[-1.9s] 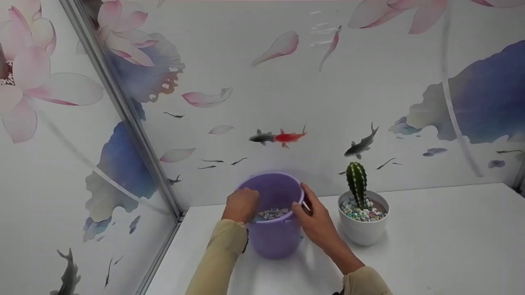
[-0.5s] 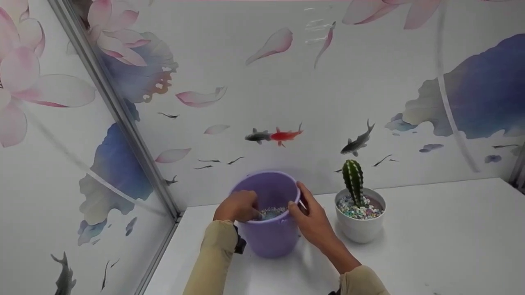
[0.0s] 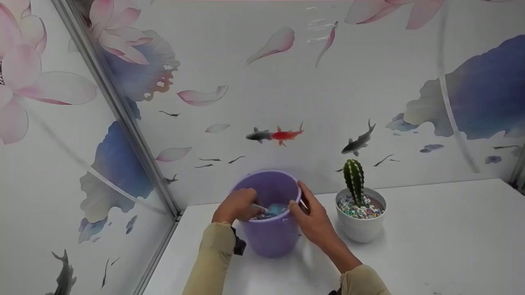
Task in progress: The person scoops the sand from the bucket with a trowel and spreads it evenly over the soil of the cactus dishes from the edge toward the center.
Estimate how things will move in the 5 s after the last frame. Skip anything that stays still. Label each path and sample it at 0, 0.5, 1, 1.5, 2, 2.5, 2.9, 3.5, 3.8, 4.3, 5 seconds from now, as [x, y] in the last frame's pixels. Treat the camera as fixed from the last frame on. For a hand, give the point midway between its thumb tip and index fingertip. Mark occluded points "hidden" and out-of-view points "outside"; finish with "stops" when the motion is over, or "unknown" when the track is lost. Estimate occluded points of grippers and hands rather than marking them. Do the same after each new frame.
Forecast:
light blue trowel: [272, 210] [272, 207] [272, 204] [268, 202] [265, 199] [263, 198] [264, 197] [275, 195] [282, 196] [295, 195] [306, 196]
left hand: [267, 213] [265, 209] [263, 207] [257, 204] [254, 204] [252, 204] [253, 202] [263, 201] [270, 200] [283, 200] [294, 201]
right hand: [298, 191] [298, 191] [299, 191] [298, 190] [298, 191] [298, 191] [298, 192] [328, 194] [342, 193] [375, 191] [372, 202]

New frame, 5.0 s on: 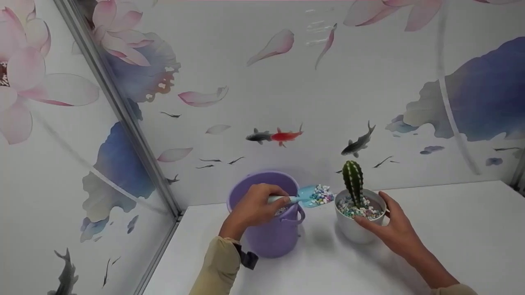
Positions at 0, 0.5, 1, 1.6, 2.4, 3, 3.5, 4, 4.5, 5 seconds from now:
light blue trowel: [304, 197] [311, 198] [313, 197] [319, 197] [319, 197] [319, 196] [320, 196] [323, 198] stops
left hand: [293, 202] [300, 202] [304, 200] [307, 200] [309, 197] [309, 197] [310, 199] [313, 201] stops

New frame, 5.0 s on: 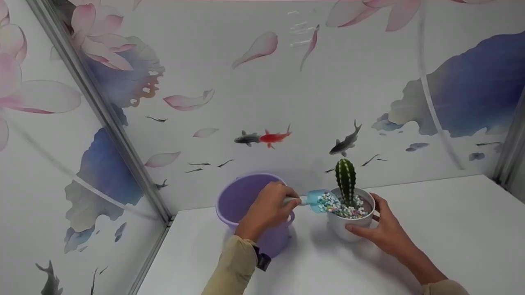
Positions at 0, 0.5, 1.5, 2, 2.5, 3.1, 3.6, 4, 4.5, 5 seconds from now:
light blue trowel: [313, 200] [317, 202] [315, 202] [317, 203] [319, 203] [319, 205] [320, 206] [324, 206] [326, 207] [330, 208]
left hand: [303, 203] [308, 204] [306, 204] [308, 203] [311, 204] [308, 206] [311, 207] [317, 208] [322, 208] [326, 207]

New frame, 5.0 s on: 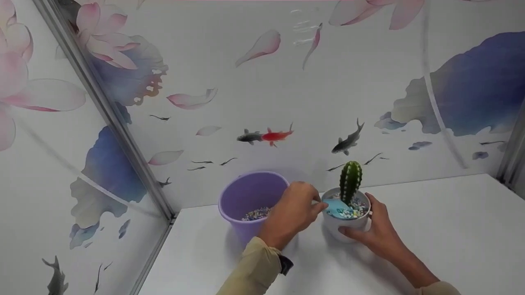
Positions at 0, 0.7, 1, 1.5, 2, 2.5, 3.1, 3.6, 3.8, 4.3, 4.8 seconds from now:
light blue trowel: [332, 206] [337, 205] [331, 206] [319, 196] [292, 188] [270, 190] [285, 191] [298, 191] [301, 192] [309, 196] [313, 194]
left hand: [327, 205] [332, 202] [326, 202] [313, 195] [286, 190] [263, 195] [275, 196] [291, 192] [293, 193] [301, 196] [308, 192]

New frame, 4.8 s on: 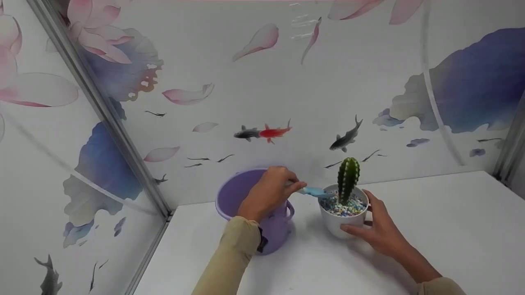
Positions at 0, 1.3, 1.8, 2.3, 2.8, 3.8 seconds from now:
light blue trowel: [311, 191] [313, 189] [310, 185] [299, 179] [268, 184] [255, 201]
left hand: [306, 189] [308, 189] [305, 185] [292, 181] [258, 187] [249, 198]

